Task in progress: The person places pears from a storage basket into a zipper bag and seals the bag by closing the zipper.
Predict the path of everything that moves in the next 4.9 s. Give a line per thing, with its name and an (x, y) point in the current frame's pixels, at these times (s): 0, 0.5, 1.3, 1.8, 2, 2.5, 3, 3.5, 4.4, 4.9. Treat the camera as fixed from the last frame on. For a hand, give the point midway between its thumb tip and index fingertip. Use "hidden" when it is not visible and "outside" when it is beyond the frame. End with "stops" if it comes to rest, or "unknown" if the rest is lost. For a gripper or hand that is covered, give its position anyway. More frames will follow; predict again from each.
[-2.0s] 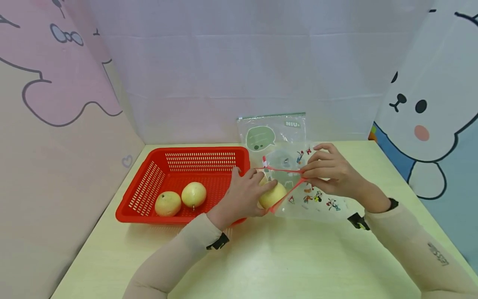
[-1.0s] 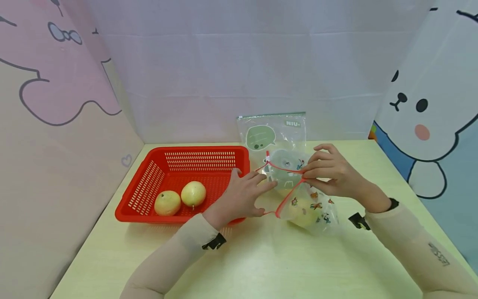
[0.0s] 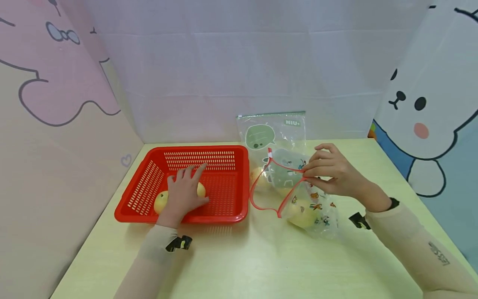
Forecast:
clear cartoon-print bag with red zipper: (297, 193) (298, 193) (298, 192) (299, 192) (299, 193) (299, 193) (303, 195) (303, 198) stops
yellow pear: (302, 213) (302, 213) (302, 212) (302, 213) (303, 213) (302, 213) (303, 213) (303, 213) (305, 214) (317, 219)
yellow pear: (196, 192) (195, 192) (197, 190) (207, 174) (218, 171) (251, 179) (273, 189) (270, 194) (281, 198) (291, 203)
left hand: (206, 181) (197, 191) (199, 189) (209, 174) (218, 171) (251, 182) (273, 193) (272, 196) (272, 192) (265, 190)

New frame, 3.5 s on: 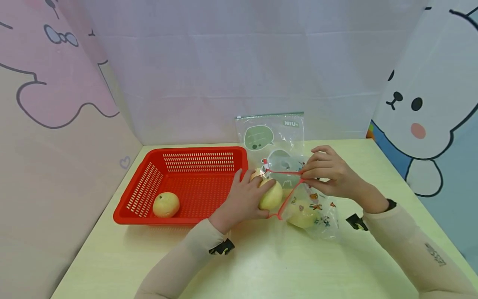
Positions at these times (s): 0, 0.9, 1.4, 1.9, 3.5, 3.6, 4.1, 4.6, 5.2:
yellow pear: (302, 213) (304, 215) (316, 220) (316, 220) stops
yellow pear: (269, 194) (280, 199) (290, 204) stops
yellow pear: (166, 204) (166, 204) (166, 204) (166, 204) (169, 202) (169, 202) (180, 184) (214, 179) (258, 190)
left hand: (271, 197) (271, 193) (264, 191) (239, 187) (170, 203) (170, 203) (181, 185) (214, 182) (257, 193)

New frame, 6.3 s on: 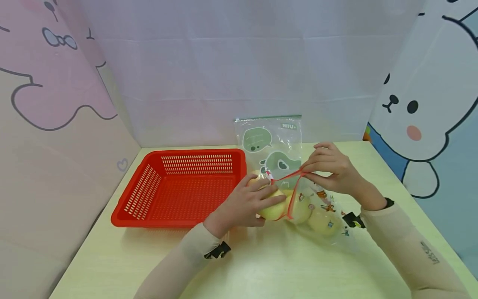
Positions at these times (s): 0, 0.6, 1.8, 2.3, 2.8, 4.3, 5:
clear cartoon-print bag with red zipper: (309, 206) (310, 206) (307, 205) (306, 205) (305, 205) (289, 205) (280, 201)
yellow pear: (324, 220) (325, 218) (329, 220) (329, 220) (329, 219) (288, 235) (273, 233)
yellow pear: (273, 204) (274, 202) (280, 198) (279, 201) (279, 201) (279, 199) (273, 198)
left hand: (275, 208) (275, 201) (270, 200) (258, 205) (255, 212) (250, 170) (248, 158)
right hand: (303, 177) (302, 178) (306, 179) (306, 178) (306, 178) (319, 160) (313, 169)

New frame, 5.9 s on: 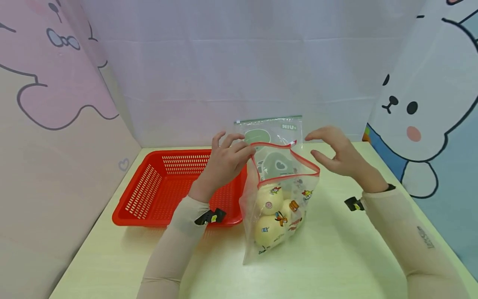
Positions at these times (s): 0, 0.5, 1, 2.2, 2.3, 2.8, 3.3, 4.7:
clear cartoon-print bag with red zipper: (277, 199) (276, 200) (275, 200) (283, 198) (285, 195) (288, 188) (286, 185) (290, 185)
yellow pear: (269, 230) (268, 231) (268, 231) (269, 230) (268, 227) (266, 215) (264, 209) (265, 211)
yellow pear: (291, 211) (291, 212) (290, 213) (298, 220) (300, 220) (302, 217) stops
yellow pear: (270, 199) (269, 199) (268, 199) (278, 201) (279, 200) (286, 195) (284, 190) (284, 192)
left hand: (251, 154) (252, 155) (251, 159) (249, 172) (247, 169) (237, 157) (233, 150) (277, 150)
right hand: (307, 148) (290, 149) (290, 150) (316, 156) (322, 156) (342, 156) stops

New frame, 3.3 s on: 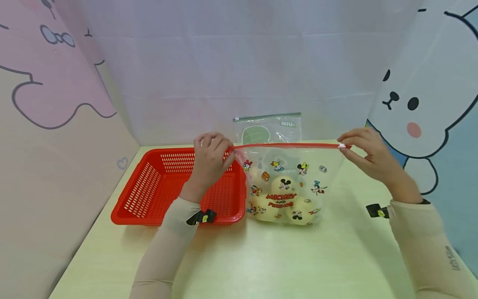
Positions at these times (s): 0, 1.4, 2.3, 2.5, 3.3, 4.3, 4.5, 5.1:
left hand: (232, 148) (276, 148) (336, 148) (338, 147) (332, 149) (301, 151) (293, 153) (270, 156)

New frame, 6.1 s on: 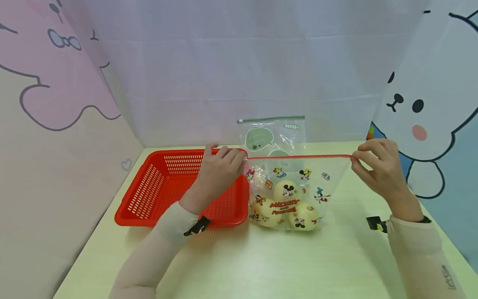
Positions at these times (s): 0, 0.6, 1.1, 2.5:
clear cartoon-print bag with red zipper: (290, 191) (289, 191) (289, 191) (327, 190)
yellow pear: (267, 213) (266, 213) (265, 211) (297, 215)
yellow pear: (303, 216) (302, 216) (301, 215) (336, 216)
yellow pear: (285, 193) (284, 193) (284, 192) (318, 196)
left hand: (240, 158) (233, 161) (242, 166) (284, 172)
right hand: (354, 158) (353, 159) (344, 164) (357, 180)

